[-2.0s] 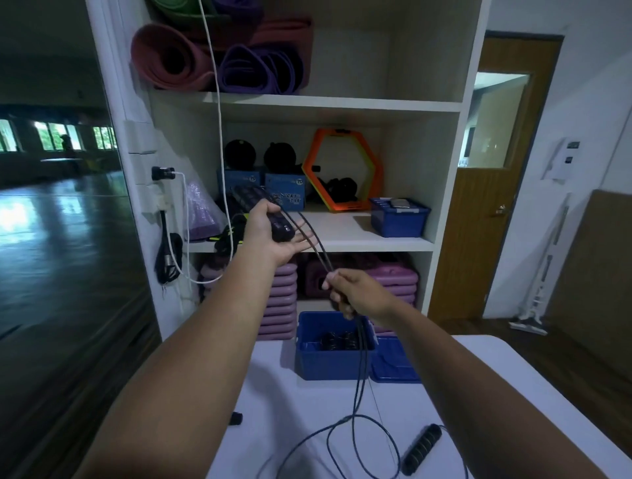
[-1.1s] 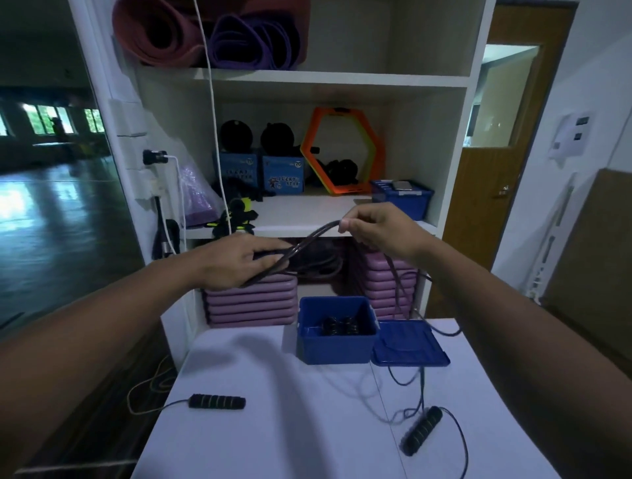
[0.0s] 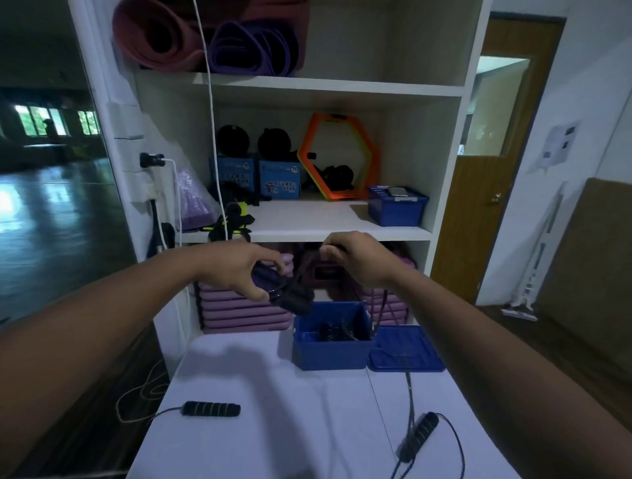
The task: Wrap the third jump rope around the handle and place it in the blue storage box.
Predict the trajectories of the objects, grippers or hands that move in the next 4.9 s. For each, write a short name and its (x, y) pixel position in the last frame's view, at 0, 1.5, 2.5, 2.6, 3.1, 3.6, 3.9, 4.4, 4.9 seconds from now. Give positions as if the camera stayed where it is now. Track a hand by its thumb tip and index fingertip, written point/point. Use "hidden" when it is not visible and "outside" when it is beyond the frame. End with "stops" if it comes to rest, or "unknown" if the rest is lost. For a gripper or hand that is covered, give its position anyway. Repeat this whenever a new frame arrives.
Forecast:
black jump rope with dark purple handles: (280, 288) (288, 183) (283, 195) (265, 197) (312, 286) (276, 220) (305, 279) (298, 279) (291, 258)
left hand: (267, 298)/(283, 275) (282, 197)/(260, 190) (275, 202)/(257, 189) (260, 203)/(240, 186) (292, 283)/(299, 257) (275, 225)/(258, 210) (292, 284)/(290, 253) (279, 256)/(285, 251) (305, 275)/(288, 250)
right hand: (323, 246)/(321, 255) (311, 252)/(311, 273) (307, 266)/(307, 284) (303, 269)/(306, 289) (326, 247)/(326, 255) (304, 282)/(311, 295) (323, 263)/(326, 268) (315, 251)/(307, 262) (291, 255)/(297, 263)

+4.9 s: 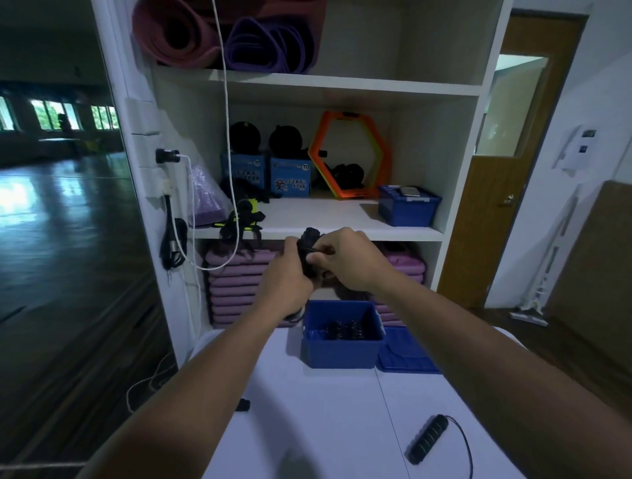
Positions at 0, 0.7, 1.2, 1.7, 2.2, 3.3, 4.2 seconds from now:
black jump rope with dark purple handles: (307, 257) (313, 254) (303, 256) (286, 264) (266, 273) (323, 309) (326, 324)
left hand: (320, 275)/(304, 249) (323, 260)/(327, 220) (311, 261)/(308, 241) (294, 274)/(291, 245) (272, 292)/(274, 254) (324, 310)/(325, 300) (328, 325)/(314, 315)
right hand: (308, 254)/(313, 262) (334, 233)/(330, 245) (335, 218)/(334, 225) (317, 216)/(318, 227) (295, 238)/(290, 245) (342, 305)/(333, 305) (380, 334)/(379, 330)

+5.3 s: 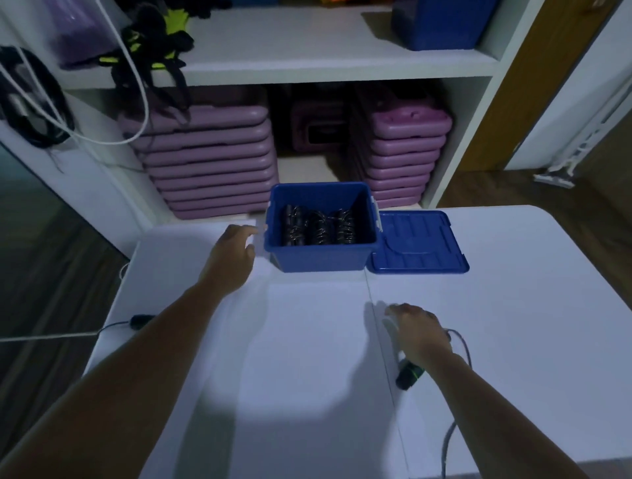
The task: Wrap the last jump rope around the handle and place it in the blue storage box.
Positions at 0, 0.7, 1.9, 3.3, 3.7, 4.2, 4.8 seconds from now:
black jump rope with green-striped handles: (412, 372) (426, 371) (300, 330) (259, 208) (113, 106) (261, 300) (299, 278)
left hand: (247, 244)/(253, 229) (159, 340)/(163, 330) (296, 330)/(272, 321) (297, 289)/(304, 311) (203, 165)/(231, 161) (249, 333)/(241, 288) (154, 381)/(185, 323)
right hand: (400, 326)/(388, 309) (424, 390)/(420, 373) (307, 312)/(291, 311) (391, 292)/(382, 346) (346, 363)/(363, 398) (412, 344)/(413, 340) (379, 278)/(348, 315)

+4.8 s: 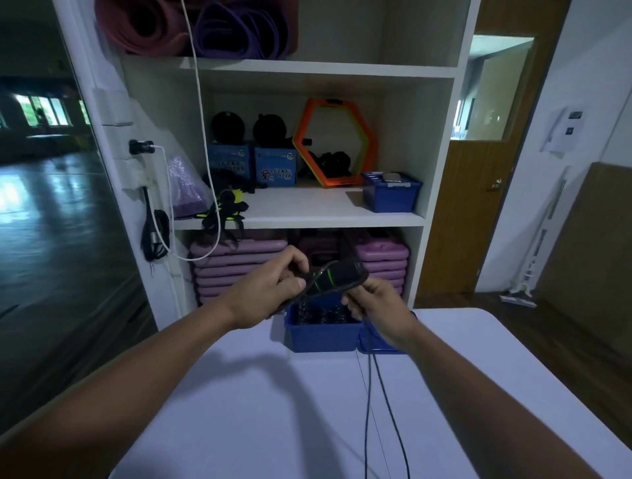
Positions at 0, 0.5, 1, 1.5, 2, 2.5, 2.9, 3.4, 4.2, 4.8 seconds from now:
black jump rope with green-striped handles: (324, 281) (282, 253) (336, 284) (336, 260) (327, 287) (311, 262) (313, 282) (328, 275) (293, 277) (311, 249)
left hand: (303, 279)/(303, 276) (283, 265)/(267, 241) (312, 295)/(332, 263) (308, 260)/(331, 249) (330, 307)/(320, 274) (313, 277)/(298, 250) (307, 279)/(302, 270) (306, 240)/(304, 244) (292, 257)/(278, 249) (283, 218)/(279, 228)
right hand: (347, 283)/(338, 296) (331, 292)/(328, 295) (355, 244)/(348, 244) (339, 279)/(329, 295) (346, 304)/(344, 315) (328, 305)/(320, 312) (328, 269)/(322, 274) (344, 258)/(335, 261) (320, 292)/(320, 299) (324, 285)/(314, 299)

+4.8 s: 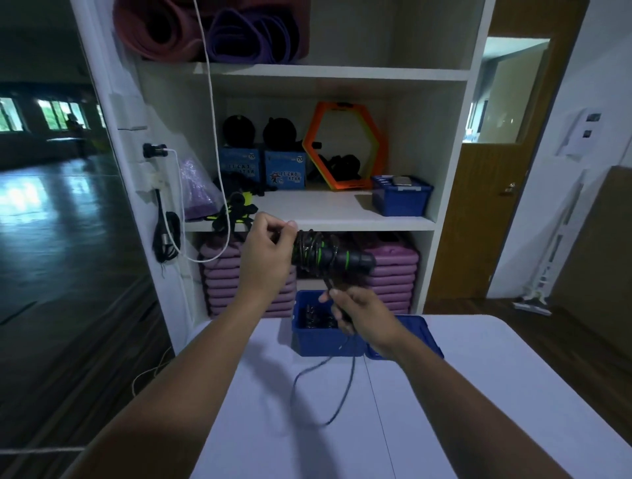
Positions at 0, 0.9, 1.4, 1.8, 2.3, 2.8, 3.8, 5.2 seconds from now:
black jump rope with green-striped handles: (320, 254) (335, 265) (315, 313) (304, 311) (317, 288) (318, 282) (332, 283) (314, 270)
left hand: (292, 222)/(289, 232) (305, 230)/(296, 235) (314, 289)/(302, 279) (304, 263)/(285, 267) (322, 317)/(302, 264) (333, 300)/(331, 261) (347, 287)/(345, 242) (314, 261)/(319, 225)
right hand: (333, 290)/(322, 304) (341, 290)/(336, 304) (331, 302)/(333, 305) (321, 288)/(318, 298) (321, 282)/(322, 290) (335, 266)/(342, 261) (348, 258)/(349, 254) (355, 248)/(347, 247)

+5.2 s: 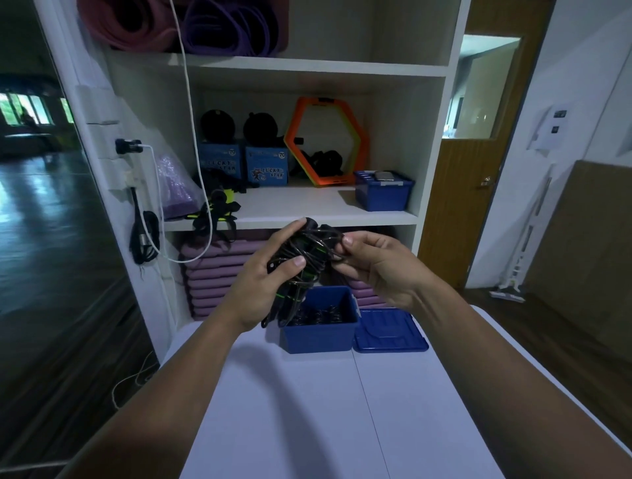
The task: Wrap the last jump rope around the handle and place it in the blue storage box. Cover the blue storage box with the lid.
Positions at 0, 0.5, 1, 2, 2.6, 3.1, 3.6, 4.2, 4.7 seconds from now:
black jump rope with green-striped handles: (303, 267) (283, 273) (262, 274) (252, 291) (308, 294) (325, 298) (327, 312) stops
left hand: (303, 258)/(307, 221) (282, 262)/(288, 233) (259, 256)/(267, 232) (251, 267)/(248, 270) (311, 283)/(305, 272) (327, 289)/(320, 285) (332, 303)/(323, 309) (362, 285)/(366, 286) (374, 321)/(354, 317)
right hand: (344, 244)/(336, 242) (328, 230)/(321, 237) (305, 237)/(297, 242) (276, 279)/(269, 272) (330, 284)/(324, 278) (340, 291)/(334, 284) (337, 303)/(331, 305) (396, 305)/(392, 311) (422, 331)/(423, 332)

